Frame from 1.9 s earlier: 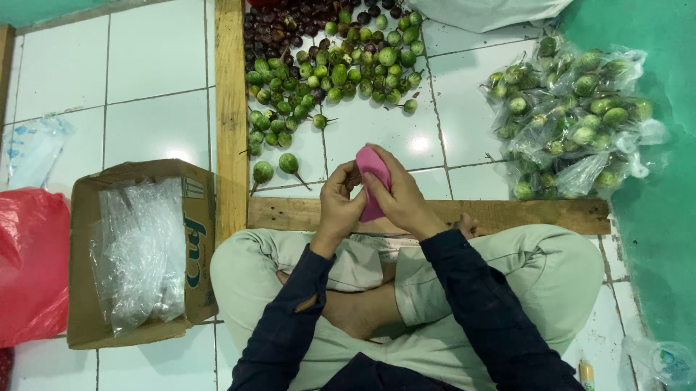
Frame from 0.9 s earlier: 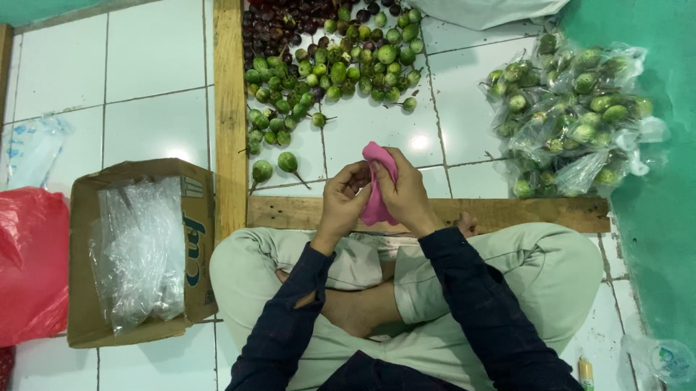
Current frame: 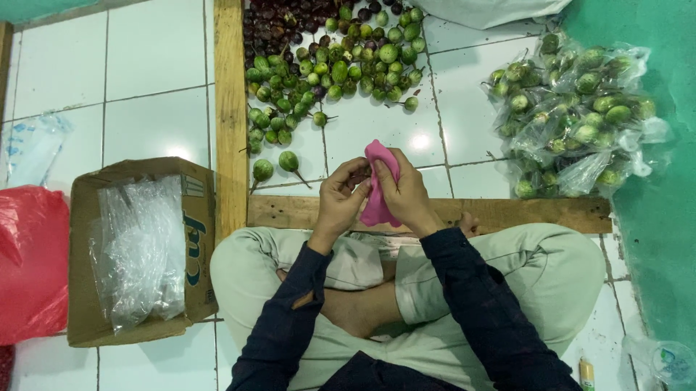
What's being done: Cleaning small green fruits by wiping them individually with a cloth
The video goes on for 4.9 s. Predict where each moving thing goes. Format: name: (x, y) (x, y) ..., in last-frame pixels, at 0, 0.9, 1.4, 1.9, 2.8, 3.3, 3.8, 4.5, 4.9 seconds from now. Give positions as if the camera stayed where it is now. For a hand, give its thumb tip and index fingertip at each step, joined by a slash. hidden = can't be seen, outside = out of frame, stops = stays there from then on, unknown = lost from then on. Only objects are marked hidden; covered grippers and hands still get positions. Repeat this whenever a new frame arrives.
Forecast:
pink cloth: (380, 182) (381, 181) (380, 177) (382, 182) (376, 182) (385, 177) (361, 181) (369, 186) (368, 189)
small green fruit with stem: hidden (369, 170) (367, 166) hidden hidden (365, 165) (361, 164) (356, 162) (347, 153)
left hand: (372, 180)/(368, 161) (372, 181)/(367, 159) (369, 177)/(358, 151) (377, 182)/(367, 151) (376, 184)/(371, 164) (362, 173)/(359, 155) (347, 165)/(347, 156) (359, 171)/(355, 151) (345, 165)/(340, 146)
right hand: (375, 160)/(372, 154) (377, 162)/(374, 155) (385, 157)/(383, 140) (377, 159)/(373, 156) (369, 165)/(371, 157) (387, 151)/(386, 145) (359, 185)/(358, 154) (372, 168)/(370, 149) (363, 177)/(371, 148)

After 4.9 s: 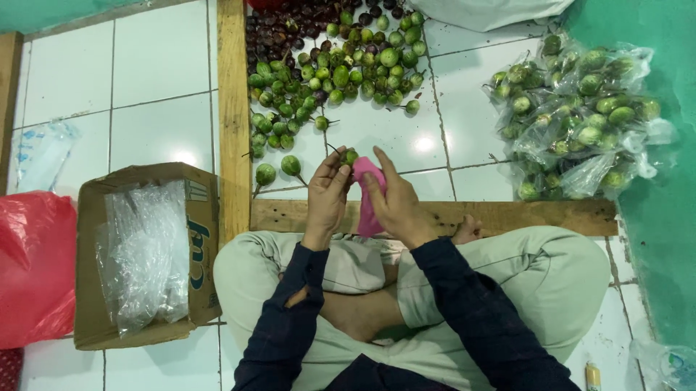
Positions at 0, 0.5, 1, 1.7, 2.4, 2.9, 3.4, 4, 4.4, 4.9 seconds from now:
pink cloth: (370, 192) (376, 187) (373, 189) (378, 187) (383, 188) (369, 182) (384, 187) (378, 189) (377, 183) (385, 181)
small green fruit with stem: (349, 156) hidden hidden hidden (376, 175) (375, 174) (374, 173) (367, 170) stops
left hand: (347, 168)/(342, 149) (367, 180)/(360, 159) (363, 179)/(357, 161) (371, 182)/(367, 162) (377, 187)/(372, 163) (369, 183)/(365, 162) (374, 185)/(371, 163) (369, 186)/(365, 163) (354, 172)/(362, 163) (354, 171)/(369, 163)
right hand: (365, 180)/(373, 151) (370, 170)/(374, 147) (365, 175)/(370, 157) (374, 162)/(373, 151) (384, 160)/(376, 162) (363, 173)/(368, 147) (386, 160)/(385, 160) (375, 163)/(373, 163) (377, 162)/(381, 152) (391, 157)/(386, 152)

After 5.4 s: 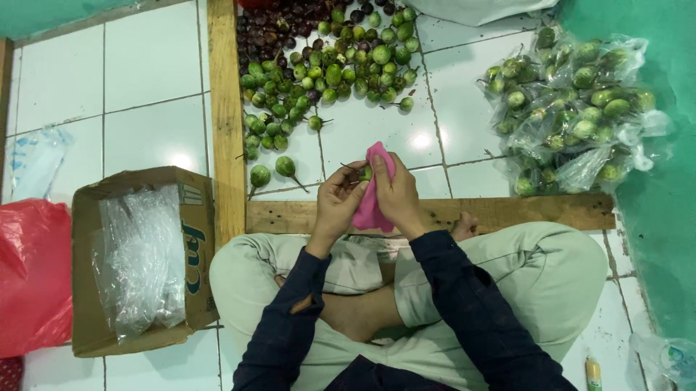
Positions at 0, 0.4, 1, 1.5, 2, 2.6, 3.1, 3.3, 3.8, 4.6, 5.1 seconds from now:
small green fruit with stem: (367, 173) (368, 173) (370, 173) hidden hidden (359, 168) (370, 175) (358, 168) (331, 159) (359, 172) (369, 176)
left hand: (368, 183)/(364, 161) (367, 185)/(360, 164) (371, 183)/(368, 164) (370, 186)/(366, 167) (367, 184)/(362, 162) (355, 175)/(354, 158) (364, 182)/(364, 163) (354, 175)/(356, 161) (323, 165)/(328, 155) (361, 184)/(354, 161) (369, 187)/(364, 167)
right hand: (375, 157)/(370, 162) (359, 165)/(366, 153) (377, 158)/(376, 161) (363, 165)/(361, 158) (373, 155)/(367, 149) (389, 149)/(381, 152) (383, 153)/(378, 154) (377, 154)/(374, 142) (357, 175)/(357, 163) (380, 153)/(374, 136) (381, 156)/(381, 157)

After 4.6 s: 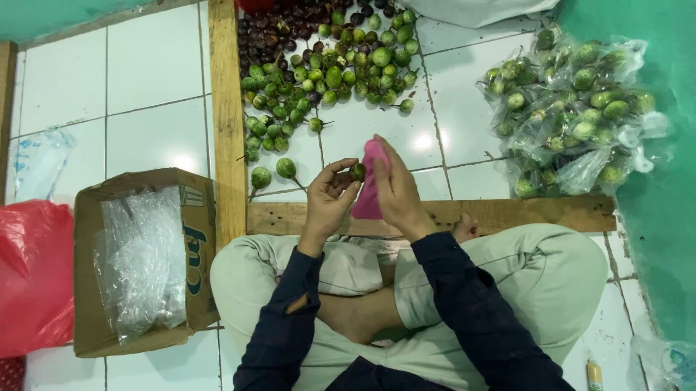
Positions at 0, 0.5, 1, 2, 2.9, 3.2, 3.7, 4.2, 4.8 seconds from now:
pink cloth: (372, 180) (379, 185) (371, 184) (378, 188) (380, 186) (369, 182) (362, 192) (373, 188) (364, 197)
small green fruit with stem: (358, 172) (368, 176) (368, 175) (369, 174) (368, 172) (355, 168) (341, 161) (359, 174) (350, 165)
left hand: (360, 183)/(353, 160) (368, 187)/(363, 167) (367, 185)/(360, 169) (370, 187)/(363, 164) (365, 182)/(361, 162) (358, 177)/(352, 160) (336, 167)/(334, 157) (352, 171)/(359, 168) (343, 171)/(344, 160)
right hand: (378, 153)/(373, 136) (380, 156)/(380, 157) (367, 159)/(363, 157) (373, 155)/(371, 167) (378, 155)/(379, 160) (359, 167)/(368, 161) (347, 187)/(357, 181) (366, 161)/(367, 164) (356, 174)/(365, 186)

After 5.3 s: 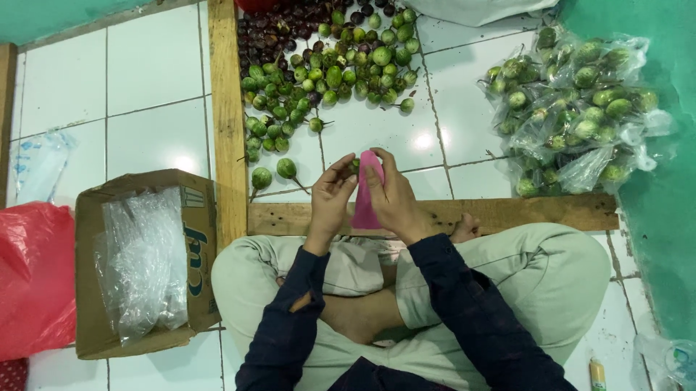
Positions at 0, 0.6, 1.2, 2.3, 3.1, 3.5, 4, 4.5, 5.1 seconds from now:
pink cloth: (369, 189) (381, 181) (383, 185) (375, 179) (375, 184) (383, 177) (380, 184) (367, 178) (384, 179)
small green fruit with stem: (356, 166) (363, 173) (371, 180) hidden hidden (367, 170) stops
left hand: (357, 177)/(352, 155) (364, 181)/(361, 164) (372, 191)/(369, 171) (364, 182)/(361, 158) (369, 187)/(365, 168) (362, 179)/(360, 159) (364, 183)/(362, 167) (366, 187)/(360, 161) (362, 179)/(364, 163)
right hand: (369, 167)/(369, 158) (394, 149)/(384, 142) (379, 156)/(380, 166) (374, 156)/(373, 149) (365, 163)/(367, 163) (387, 148)/(376, 156) (377, 160)/(377, 165) (357, 169)/(363, 148) (377, 157)/(380, 159)

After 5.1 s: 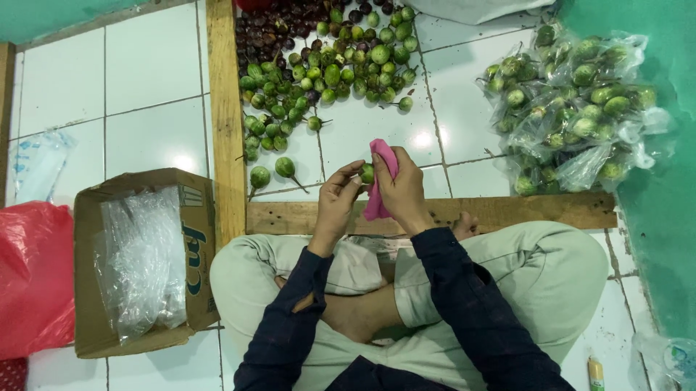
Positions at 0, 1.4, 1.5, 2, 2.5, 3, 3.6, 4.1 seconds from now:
pink cloth: (381, 178) (358, 208) (355, 210) (367, 184) (372, 182) (428, 159) (392, 186) (395, 181)
small green fruit with stem: (368, 173) (343, 161) (346, 164) (353, 169) (361, 174) (372, 181) hidden hidden
left hand: (360, 179)/(362, 163) (339, 167)/(338, 155) (338, 167)/(343, 158) (358, 180)/(341, 147) (365, 183)/(363, 163) (376, 187)/(369, 172) (380, 201)/(378, 188) (370, 202)/(371, 181)
right hand: (374, 157)/(377, 158) (340, 194)/(348, 202) (336, 193)/(348, 199) (358, 167)/(361, 153) (364, 164)/(379, 163) (442, 125)/(442, 133) (376, 171)/(393, 164) (385, 160)/(396, 158)

